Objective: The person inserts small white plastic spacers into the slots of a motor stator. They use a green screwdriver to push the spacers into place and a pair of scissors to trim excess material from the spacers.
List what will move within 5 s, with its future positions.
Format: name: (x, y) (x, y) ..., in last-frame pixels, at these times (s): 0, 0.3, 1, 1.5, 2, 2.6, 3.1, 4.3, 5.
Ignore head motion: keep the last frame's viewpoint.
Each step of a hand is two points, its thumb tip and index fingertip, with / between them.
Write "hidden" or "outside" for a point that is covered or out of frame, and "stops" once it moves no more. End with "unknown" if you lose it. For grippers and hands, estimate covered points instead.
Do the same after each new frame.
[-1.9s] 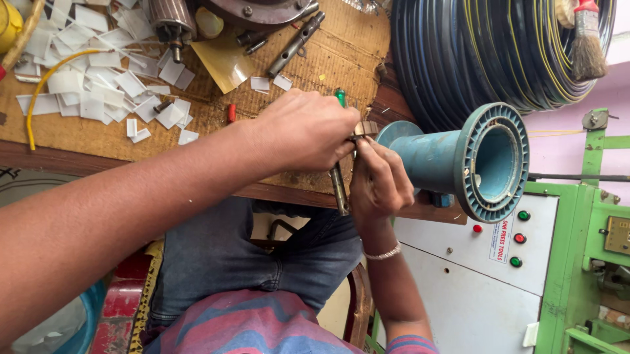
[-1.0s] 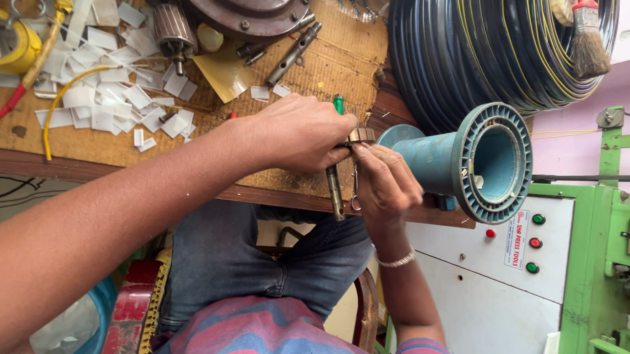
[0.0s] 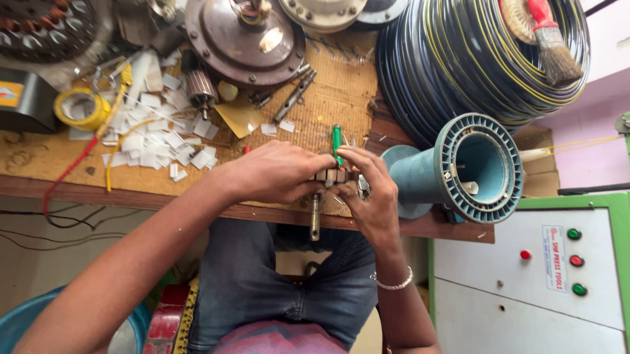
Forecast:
motor stator with copper windings: (330, 175) (322, 170) (326, 169) (328, 169) (330, 168) (321, 173) (320, 171) (332, 164) (331, 160)
left hand: (322, 193)/(328, 169) (313, 172)/(321, 160) (328, 188)/(323, 159) (330, 188)/(320, 160) (323, 185)/(319, 160) (325, 189)/(316, 162) (318, 186)/(313, 166) (322, 179)/(320, 160) (321, 168)/(319, 155)
right hand: (330, 186)/(345, 150) (328, 179)/(336, 144) (324, 183)/(338, 152) (327, 184)/(339, 154) (331, 182)/(339, 151) (333, 192)/(335, 167) (335, 191)/(336, 171) (355, 196)/(362, 188) (346, 200)/(338, 178)

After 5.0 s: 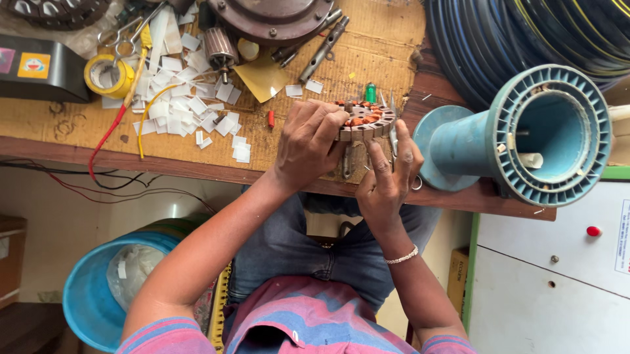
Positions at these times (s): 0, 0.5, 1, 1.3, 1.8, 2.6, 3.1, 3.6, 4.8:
green-handled screwdriver: (370, 94) (370, 94) (370, 94) (370, 94) (383, 141) (418, 182) (427, 161) (419, 161) (404, 181)
left hand: (348, 131)/(344, 116) (347, 141)/(339, 123) (358, 144)/(355, 118) (362, 137)/(351, 117) (357, 146)/(351, 121) (345, 140)/(364, 112) (342, 136)/(361, 107) (348, 136)/(366, 108) (347, 128)/(374, 111)
right hand: (380, 166)/(368, 141) (400, 168)/(390, 145) (387, 121)/(385, 93) (378, 130)/(380, 94) (380, 142)/(387, 123) (397, 181)/(425, 171) (407, 160)/(441, 149) (400, 159)/(427, 152) (390, 173)/(412, 170)

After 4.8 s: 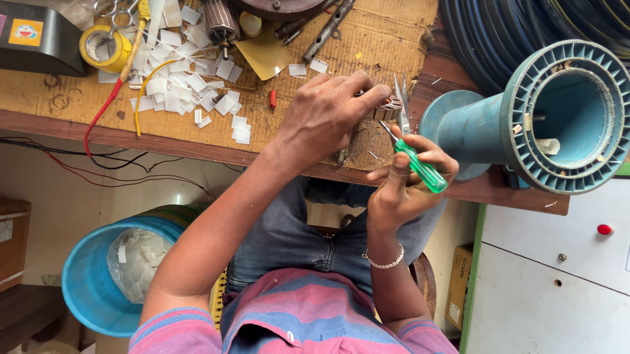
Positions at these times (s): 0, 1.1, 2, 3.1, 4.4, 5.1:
motor stator with copper windings: (368, 106) (367, 108) (357, 113) (364, 108) (338, 112) (366, 103)
green-handled screwdriver: (416, 162) (418, 152) (432, 97) (348, 58) stops
small white plastic spacer: hidden hidden hidden hidden (255, 160) (298, 193)
left hand: (356, 110)/(385, 90) (356, 111)/(383, 90) (353, 138)/(368, 95) (361, 127)/(363, 92) (252, 169)/(249, 161) (288, 189)/(289, 186)
right hand: (401, 154)/(424, 152) (402, 140)/(427, 134) (399, 99)/(453, 70) (369, 126)/(378, 80) (366, 166)/(366, 140) (381, 111)/(389, 96)

